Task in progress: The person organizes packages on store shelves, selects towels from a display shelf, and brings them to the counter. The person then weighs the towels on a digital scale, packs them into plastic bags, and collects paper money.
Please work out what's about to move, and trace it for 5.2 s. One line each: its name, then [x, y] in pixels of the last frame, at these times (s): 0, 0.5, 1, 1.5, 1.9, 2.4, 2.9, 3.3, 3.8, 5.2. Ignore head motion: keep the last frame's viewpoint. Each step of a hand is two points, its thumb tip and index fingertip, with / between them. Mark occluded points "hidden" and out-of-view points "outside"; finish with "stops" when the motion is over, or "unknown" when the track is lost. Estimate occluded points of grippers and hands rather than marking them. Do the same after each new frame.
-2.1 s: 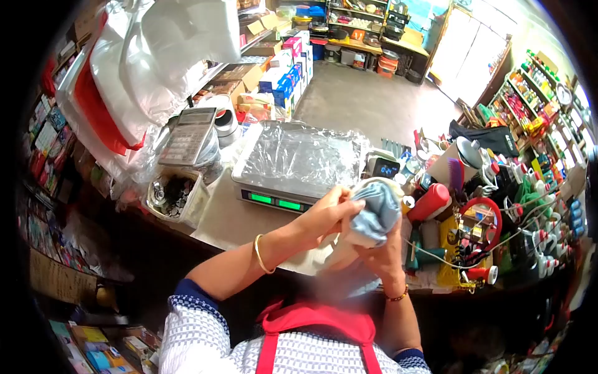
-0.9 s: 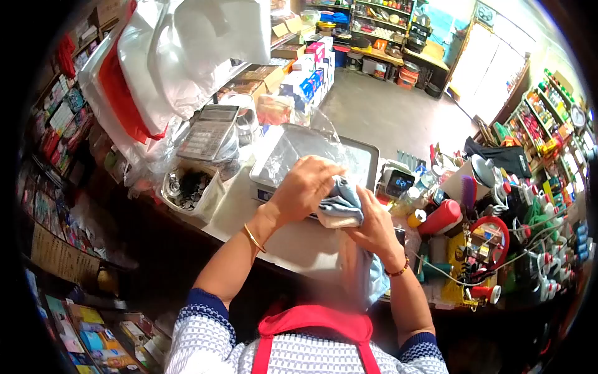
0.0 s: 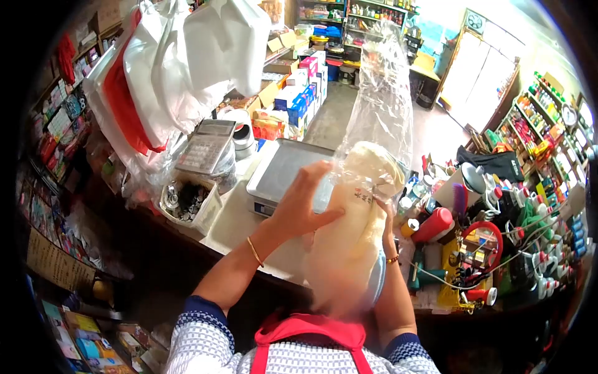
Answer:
folded blue and cream towels: [353, 229] [356, 241] [346, 224] [325, 191] [327, 175] [335, 182] [335, 197] [320, 188] [313, 178] [311, 174]
clear plastic bag: [376, 122] [354, 146] [334, 157] [325, 156] [332, 165] [340, 177] [344, 191] [325, 186] [316, 179] [311, 175]
left hand: [337, 205]/[325, 159] [342, 208]/[350, 196] [338, 216]/[345, 211] [344, 236]/[348, 229] [353, 255]/[356, 252] [296, 173]/[292, 153] [324, 180]/[314, 167] [290, 162]/[314, 163] [279, 146]/[300, 146] [306, 221]/[291, 202]
right hand: [375, 197]/[367, 182] [362, 206]/[355, 192] [335, 164]/[334, 148] [319, 135]/[322, 121] [313, 127]/[317, 112] [318, 137]/[322, 121] [324, 148]/[324, 143] [313, 165]/[311, 162] [297, 148]/[304, 139] [307, 208]/[302, 187]

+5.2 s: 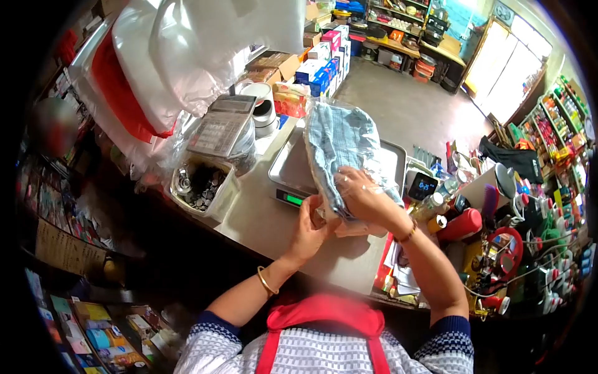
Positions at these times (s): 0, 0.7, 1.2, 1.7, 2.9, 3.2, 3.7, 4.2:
folded blue and cream towels: [346, 164] [336, 169] [340, 172] [342, 163] [335, 168] [335, 168] [330, 161] [332, 155]
clear plastic bag: [346, 165] [335, 172] [340, 175] [338, 164] [334, 179] [334, 175] [332, 168] [337, 159]
left hand: [337, 219]/[321, 195] [298, 226]/[313, 233] [357, 237]/[360, 209] [347, 197]/[360, 172] [342, 218]/[361, 202] [343, 218]/[355, 191] [352, 175]/[352, 162] [364, 144]/[367, 128]
right hand: [339, 203]/[334, 178] [310, 221]/[307, 196] [377, 200]/[386, 182] [373, 184]/[374, 179] [354, 255]/[359, 259] [356, 217]/[366, 186] [352, 206]/[352, 200] [346, 203]/[344, 197]

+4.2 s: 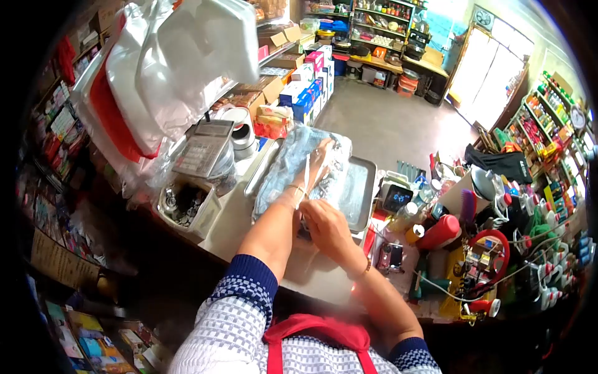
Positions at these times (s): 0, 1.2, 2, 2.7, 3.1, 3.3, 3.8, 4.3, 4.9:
folded blue and cream towels: [303, 173] [304, 182] [297, 181] [291, 184] [295, 183] [297, 182] [300, 186] [299, 185] [182, 237]
clear plastic bag: [303, 176] [302, 183] [297, 183] [291, 187] [295, 186] [297, 185] [300, 188] [299, 187] [182, 237]
left hand: [333, 161]/[335, 145] [334, 201]/[334, 181] [312, 185]/[290, 164] [317, 225]/[319, 198] [289, 239]/[295, 218] [300, 174]/[296, 152] [303, 161]/[296, 142] [282, 173]/[267, 152] [152, 241]/[165, 232]
right hand: [307, 214]/[304, 209] [304, 247]/[298, 235] [283, 156]/[283, 139] [291, 182]/[283, 166] [286, 190]/[281, 169] [288, 185]/[285, 163] [307, 159]/[310, 143] [329, 170]/[335, 166] [201, 228]/[202, 214]

